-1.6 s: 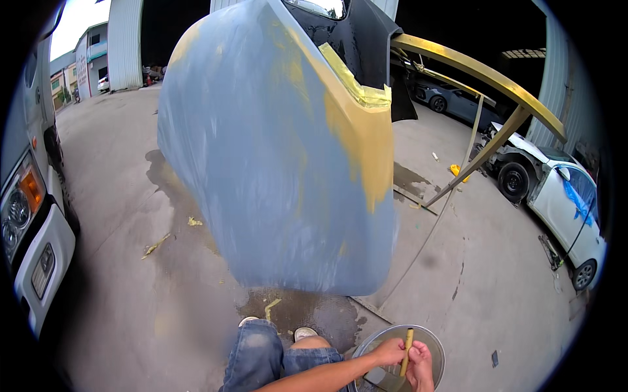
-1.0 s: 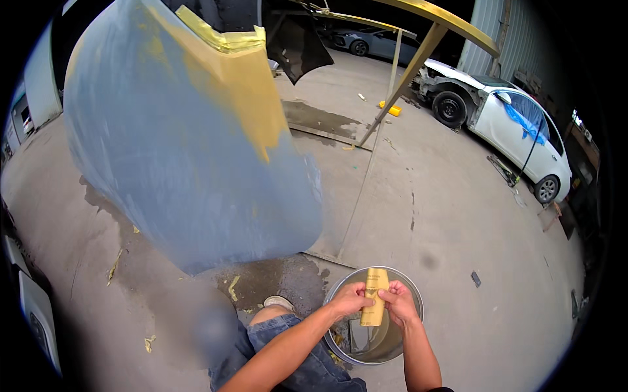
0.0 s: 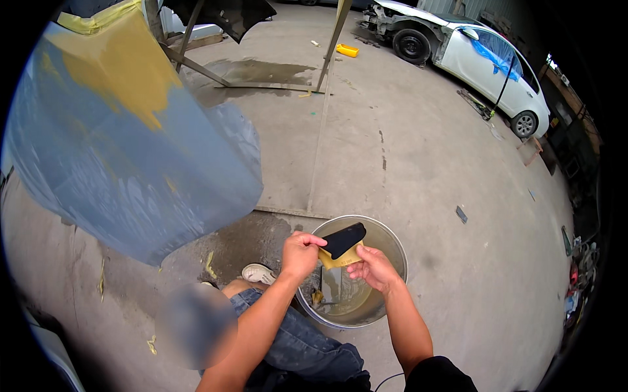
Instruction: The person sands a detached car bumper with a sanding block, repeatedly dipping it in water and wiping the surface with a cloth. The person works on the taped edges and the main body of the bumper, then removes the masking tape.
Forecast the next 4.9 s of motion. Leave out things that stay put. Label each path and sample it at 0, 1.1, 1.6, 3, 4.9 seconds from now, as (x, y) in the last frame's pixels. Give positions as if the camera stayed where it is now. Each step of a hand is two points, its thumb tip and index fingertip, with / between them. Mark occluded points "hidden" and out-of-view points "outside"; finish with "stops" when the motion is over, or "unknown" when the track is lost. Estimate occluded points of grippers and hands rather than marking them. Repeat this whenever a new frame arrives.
black and tan sandpaper pad: (341, 246) hidden hidden (367, 264) (129, 89)
yellow cloth: hidden hidden hidden (349, 254) (66, 28)
left hand: (317, 246)/(325, 242) (333, 252)/(324, 246) (335, 264)/(328, 258) (357, 263)/(359, 234) (57, 35)/(74, 12)
right hand: (357, 244)/(347, 252) (319, 267)/(321, 266) (322, 283)/(328, 281) (360, 249)/(350, 247) (141, 113)/(122, 62)

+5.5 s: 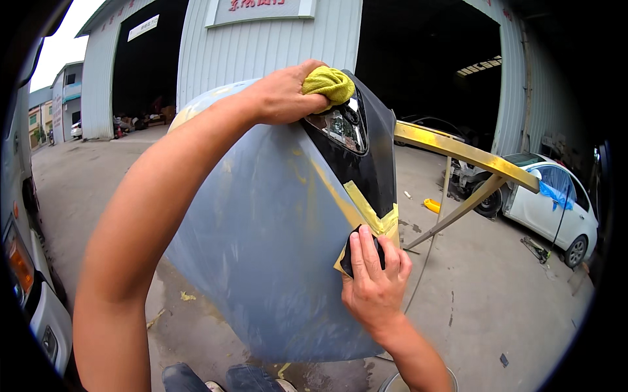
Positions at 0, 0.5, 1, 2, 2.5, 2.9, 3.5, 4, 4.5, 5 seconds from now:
black and tan sandpaper pad: (359, 255) (343, 233) (322, 220) (320, 216) (327, 229) (309, 200) (296, 191) (312, 214) (294, 181) (299, 184)
yellow cloth: (329, 86) (354, 102) (352, 107) (359, 108) (356, 106) (359, 107) stops
left hand: (323, 101)/(325, 72) (346, 118)/(345, 91) (349, 122)/(346, 95) (352, 123)/(346, 96) (351, 122)/(344, 98) stops
right hand: (351, 266)/(359, 236) (331, 243)/(342, 212) (319, 239)/(328, 207) (311, 235)/(326, 201) (319, 246)/(326, 215) (303, 222)/(314, 187) (292, 213)/(305, 180) (304, 226)/(315, 193) (291, 208)/(303, 174) (290, 201)/(307, 170)

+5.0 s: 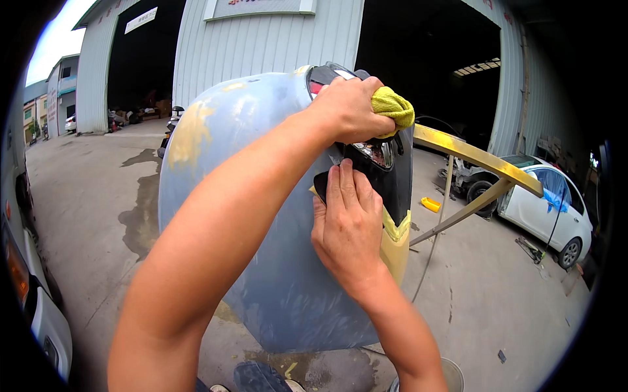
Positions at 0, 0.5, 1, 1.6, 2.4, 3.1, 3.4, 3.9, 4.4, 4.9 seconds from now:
black and tan sandpaper pad: (329, 185) (313, 164) (372, 253) (356, 238) (356, 242) (382, 258) (379, 232) (368, 220) (379, 238) (368, 233)
right hand: (319, 203)/(338, 170) (305, 183)/(326, 151) (362, 263)/(376, 232) (347, 248)/(357, 219) (347, 251)/(355, 219) (365, 269)/(379, 236) (359, 245)/(372, 216) (351, 239)/(363, 209) (365, 253)/(373, 224) (349, 247)/(355, 214)

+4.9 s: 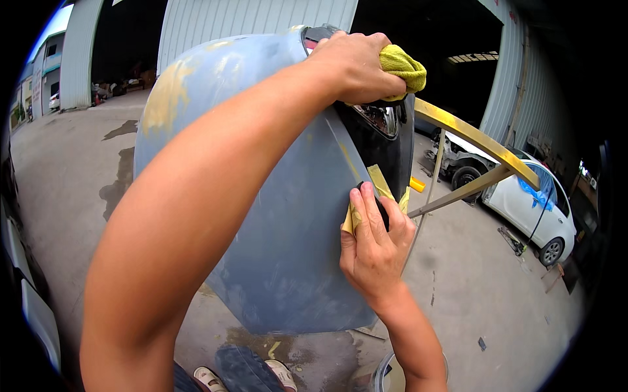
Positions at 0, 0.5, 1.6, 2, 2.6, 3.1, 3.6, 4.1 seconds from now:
black and tan sandpaper pad: (363, 210) (347, 184) (379, 239) (343, 184) (371, 231) (393, 254) (402, 256) (366, 243)
yellow cloth: (402, 70) (399, 72) (402, 74) (388, 66) (395, 69) (365, 167) (365, 286) (296, 350)
left hand: (392, 87)/(373, 58) (393, 88)/(374, 58) (391, 86)/(375, 58) (382, 84)/(367, 58) (387, 82)/(372, 54) (349, 169)/(369, 142) (351, 289)/(364, 272) (298, 345)/(304, 340)
right hand: (340, 225)/(350, 187) (332, 206)/(341, 168) (359, 246)/(367, 218) (336, 210)/(342, 175) (359, 250)/(365, 218) (382, 268)/(391, 241) (396, 271)/(407, 243) (367, 258)/(376, 229)

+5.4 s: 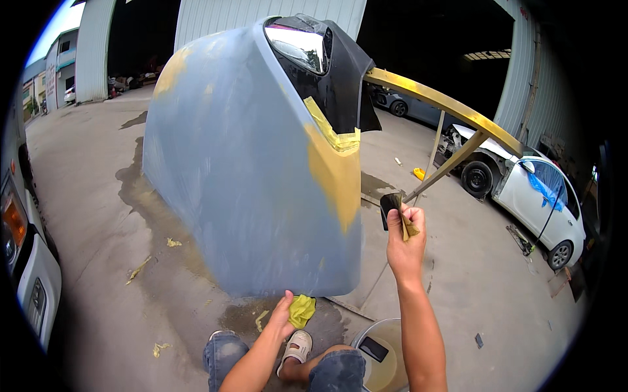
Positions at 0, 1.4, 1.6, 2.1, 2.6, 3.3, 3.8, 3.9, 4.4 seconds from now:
black and tan sandpaper pad: (396, 215) (344, 168) (330, 191) (325, 197) (331, 178) (309, 193) (328, 212) (318, 201) (319, 202)
left hand: (284, 290)/(298, 293) (284, 295)/(300, 304) (284, 293)/(299, 302) (283, 293)/(298, 302) (285, 295)/(299, 304) stops
right hand: (388, 211)/(394, 208) (314, 178)/(348, 150) (309, 190)/(342, 160) (308, 203)/(338, 170) (313, 201)/(339, 163) (306, 200)/(311, 167) (316, 215)/(323, 174) (313, 208)/(319, 166) (306, 210)/(316, 168)

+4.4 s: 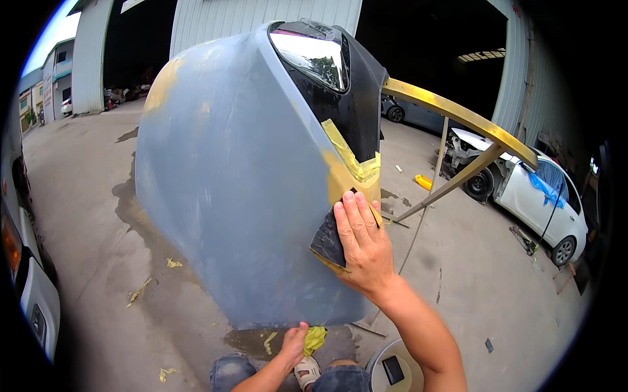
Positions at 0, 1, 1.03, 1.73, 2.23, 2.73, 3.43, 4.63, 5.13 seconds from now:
black and tan sandpaper pad: (339, 235) (436, 339) (436, 344) (355, 360) (313, 357) (326, 366) (295, 389) outside (306, 253)
yellow cloth: (314, 339) (389, 348) (392, 354) outside stops
round metal bucket: (406, 369) (406, 369) (406, 369) (401, 379) (389, 379) (325, 384) (331, 377) stops
left hand: (302, 323)/(315, 330) (391, 348)/(387, 337) (395, 353)/(390, 342) (357, 361)/(357, 364) (322, 361)/(317, 352) (330, 364)/(332, 361) (298, 382)/(296, 384) (283, 383)/(284, 386) (310, 274)/(312, 233)
right hand: (324, 243)/(335, 198) (449, 333)/(431, 330) (451, 338)/(431, 336) (374, 367)/(374, 362) (354, 374)/(354, 373) (375, 360)/(367, 362) (385, 330)/(375, 334) (367, 263)/(370, 239) (348, 259)/(350, 259)

